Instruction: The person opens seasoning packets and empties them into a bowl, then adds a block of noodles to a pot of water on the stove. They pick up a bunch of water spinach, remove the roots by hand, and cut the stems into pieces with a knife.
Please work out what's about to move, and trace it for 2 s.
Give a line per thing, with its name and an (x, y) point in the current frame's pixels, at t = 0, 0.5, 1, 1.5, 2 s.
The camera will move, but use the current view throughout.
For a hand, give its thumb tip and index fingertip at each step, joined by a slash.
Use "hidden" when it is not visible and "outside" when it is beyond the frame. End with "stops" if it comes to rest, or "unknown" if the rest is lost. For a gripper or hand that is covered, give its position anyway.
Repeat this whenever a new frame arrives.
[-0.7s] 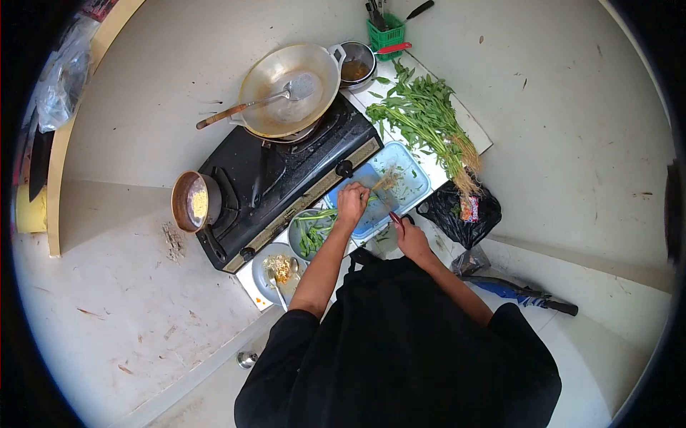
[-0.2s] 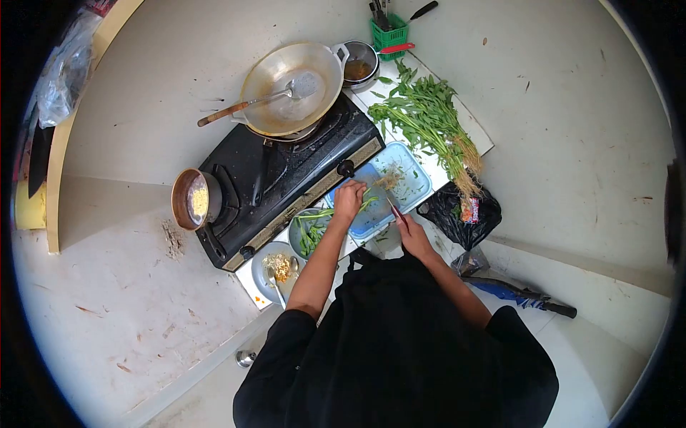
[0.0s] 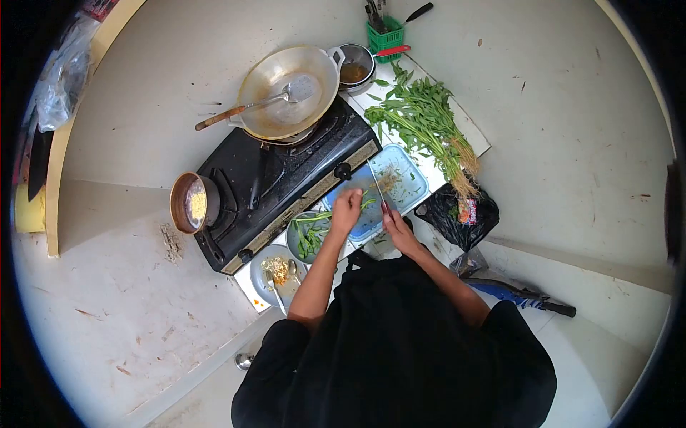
red-handled kitchen knife: (381, 194) (366, 186) (365, 181) (372, 182) (376, 176)
clump of cut spinach roots: (388, 181) (388, 181) (387, 181) (469, 205) hidden
left hand: (359, 190)/(360, 190) (360, 205)/(364, 209) (358, 199)/(353, 198) (367, 201)/(360, 197) (370, 192)/(361, 190)
right hand: (385, 215)/(383, 215) (373, 200)/(371, 199) (389, 184)/(380, 177) (470, 209)/(472, 202) (485, 207)/(485, 196)

